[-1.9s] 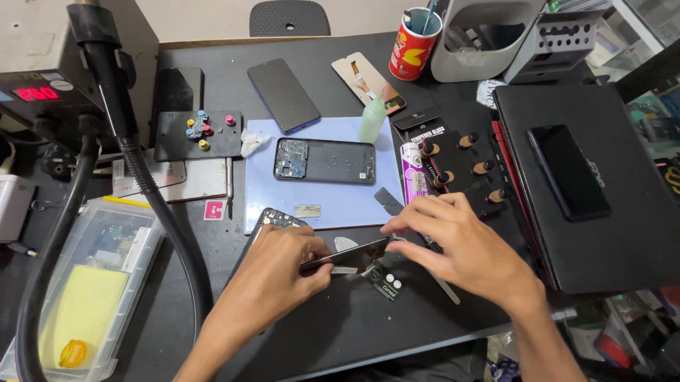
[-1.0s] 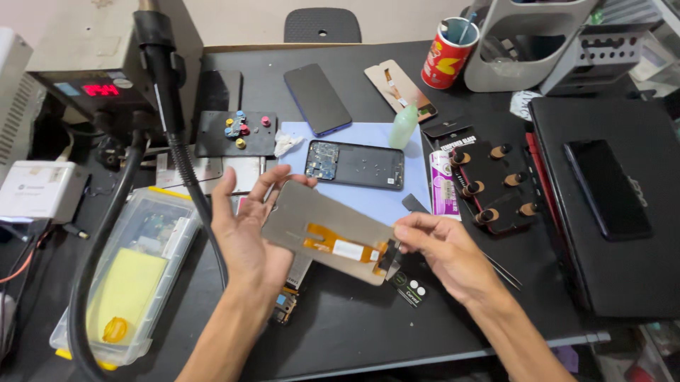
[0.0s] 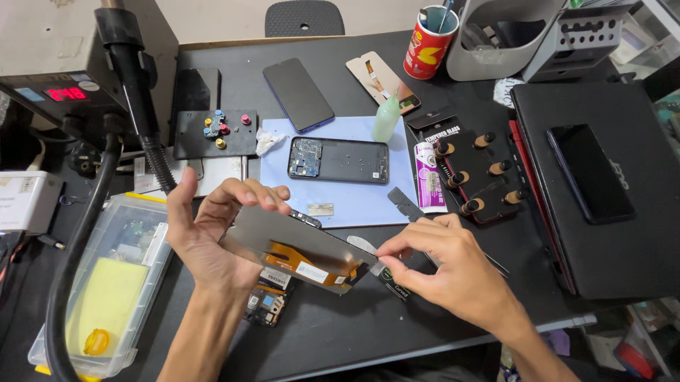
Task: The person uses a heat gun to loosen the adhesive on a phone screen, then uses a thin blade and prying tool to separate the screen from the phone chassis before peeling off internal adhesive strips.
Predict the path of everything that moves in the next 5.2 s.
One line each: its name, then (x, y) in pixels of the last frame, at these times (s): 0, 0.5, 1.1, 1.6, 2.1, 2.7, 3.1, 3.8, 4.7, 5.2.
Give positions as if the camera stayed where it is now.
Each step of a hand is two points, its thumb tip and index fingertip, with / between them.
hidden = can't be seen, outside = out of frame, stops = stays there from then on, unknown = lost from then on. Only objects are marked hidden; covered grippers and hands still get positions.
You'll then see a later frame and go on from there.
phone screen panel with orange flex cable: (301, 248) (308, 251) (299, 243) (298, 240) (307, 246) (317, 267) (327, 278) (329, 275) (339, 280) (342, 289)
left hand: (181, 175)/(245, 210) (205, 197)/(270, 223) (180, 192)/(231, 205) (182, 188)/(227, 202) (197, 205)/(257, 217) (247, 202)/(304, 238) (305, 236)/(345, 263) (267, 211)/(345, 252) (241, 190)/(293, 237) (274, 188)/(354, 204)
right hand: (386, 268)/(384, 255) (379, 259)/(390, 253) (391, 246)/(401, 243) (387, 249)/(386, 243) (384, 253)/(395, 246) (381, 256)/(383, 244) (368, 277)/(366, 264) (368, 271)/(377, 260) (388, 247)/(407, 255) (361, 291)/(356, 260)

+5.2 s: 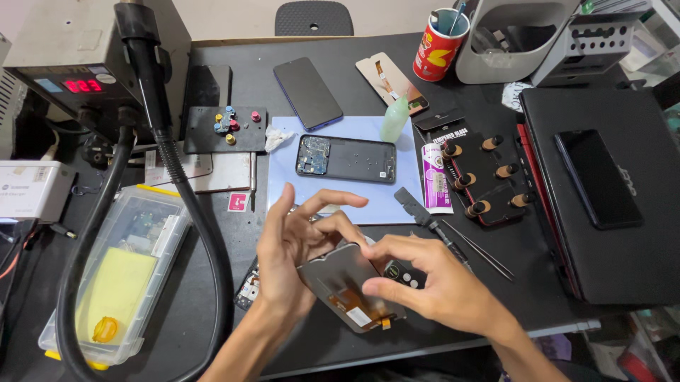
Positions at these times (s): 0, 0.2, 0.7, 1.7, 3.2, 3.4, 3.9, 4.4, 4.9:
phone screen panel with orange flex cable: (348, 288) (352, 286) (374, 222) (335, 219) (327, 212) (329, 212) (333, 218) (347, 224) (333, 216)
left hand: (286, 186)/(363, 204) (293, 189)/(367, 198) (391, 263)/(353, 183) (344, 246)/(364, 183) (341, 243)/(338, 172) (344, 240)/(347, 174) (342, 239)/(359, 181) (359, 259)/(350, 184) (347, 247)/(354, 179)
right hand: (367, 290)/(362, 259) (371, 278)/(375, 271) (392, 239)/(390, 211) (410, 241)/(416, 231) (402, 233)/(398, 217) (405, 227)/(398, 213) (400, 237)/(410, 225) (409, 228)/(422, 223) (404, 250)/(413, 245)

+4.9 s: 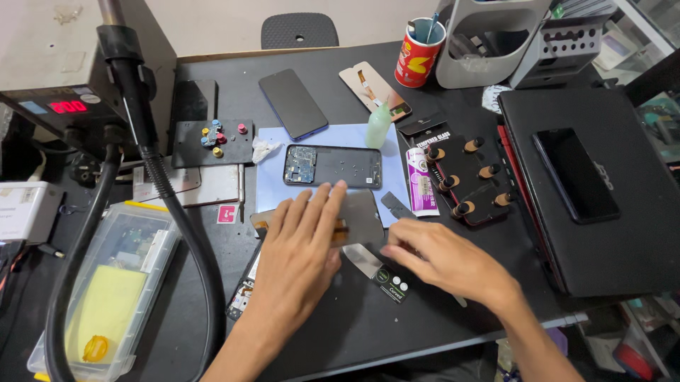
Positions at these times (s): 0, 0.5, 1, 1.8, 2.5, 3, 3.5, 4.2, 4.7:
phone screen panel with orange flex cable: (317, 221) (329, 225) (327, 229) (324, 255) (315, 231) (322, 224) (324, 233) (329, 237) (323, 222)
left hand: (333, 251)/(335, 183) (333, 251)/(369, 210) (341, 257)/(370, 218) (329, 279)/(352, 219) (311, 258)/(345, 203) (334, 258)/(370, 217) (343, 268)/(370, 223) (325, 262)/(365, 216) (323, 253)/(356, 205)
right hand: (390, 250)/(399, 245) (411, 236)/(410, 223) (406, 253)/(410, 240) (393, 231)/(404, 228) (388, 261)/(406, 262) (395, 248)/(392, 233) (391, 251)/(399, 239) (401, 237)/(408, 232) (381, 275)/(383, 242)

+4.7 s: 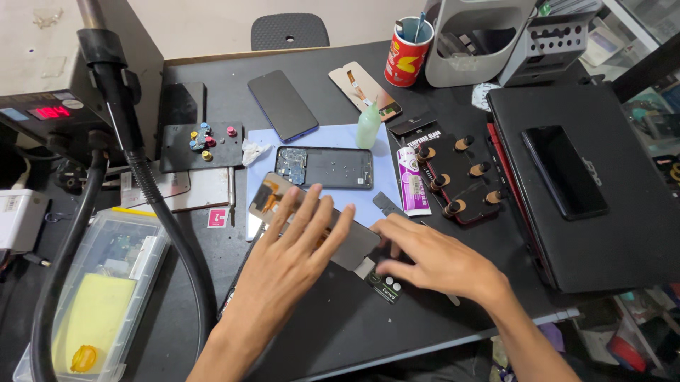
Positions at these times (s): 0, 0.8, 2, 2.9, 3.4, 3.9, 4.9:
phone screen panel with orange flex cable: (314, 223) (318, 226) (344, 248) (343, 255) (343, 256) (347, 257) (349, 256)
left hand: (315, 254)/(348, 205) (346, 247)/(299, 186) (361, 273)/(312, 211) (355, 270)/(315, 222) (368, 279)/(314, 212) (374, 281)/(320, 213) (374, 286)/(321, 214)
right hand: (374, 275)/(376, 241) (340, 288)/(352, 264) (387, 234)/(389, 231) (379, 237)/(385, 233) (387, 230)/(381, 225) (390, 232)/(386, 229) (389, 233)/(396, 235)

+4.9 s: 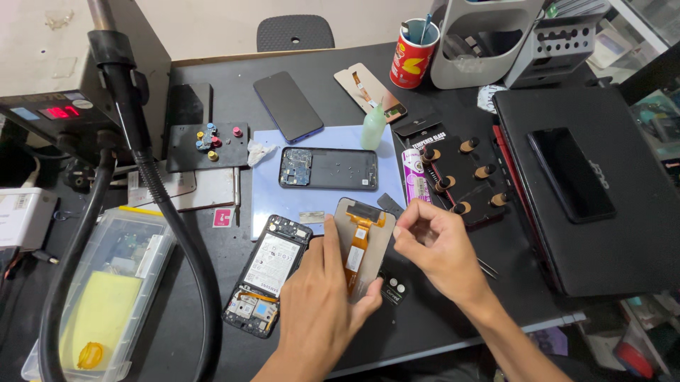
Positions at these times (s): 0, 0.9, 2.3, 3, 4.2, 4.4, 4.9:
phone screen panel with orange flex cable: (353, 258) (347, 264) (355, 266) (347, 254) (369, 280) stops
left hand: (377, 288)/(325, 216) (365, 292)/(324, 218) (383, 285)/(326, 229) (363, 271)/(322, 222) (394, 291)/(349, 234) stops
right hand: (393, 235)/(400, 237) (392, 244)/(402, 244) (389, 238)/(391, 234) (377, 233)/(388, 229) (400, 235)/(409, 228) (403, 231)/(410, 228) (427, 220)/(429, 224)

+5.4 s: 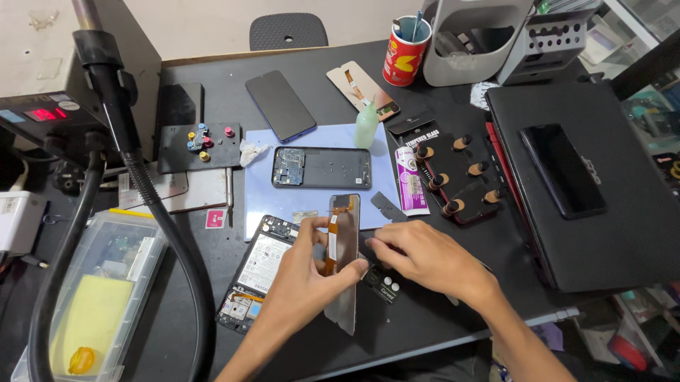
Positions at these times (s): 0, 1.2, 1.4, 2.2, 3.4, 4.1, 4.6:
phone screen panel with orange flex cable: (342, 262) (344, 247) (346, 250) (340, 260) (331, 233) (317, 199) (303, 227)
left hand: (364, 265)/(333, 226) (362, 268)/(315, 209) (359, 269)/(318, 216) (368, 273)/(312, 215) (343, 251)/(358, 215) (307, 219)/(286, 181) (308, 217)/(280, 198)
right hand: (374, 248)/(383, 250) (390, 226)/(390, 223) (387, 231)/(396, 227) (397, 229)/(409, 225) (401, 264)/(395, 221) (370, 241)/(365, 228) (355, 272)/(353, 254)

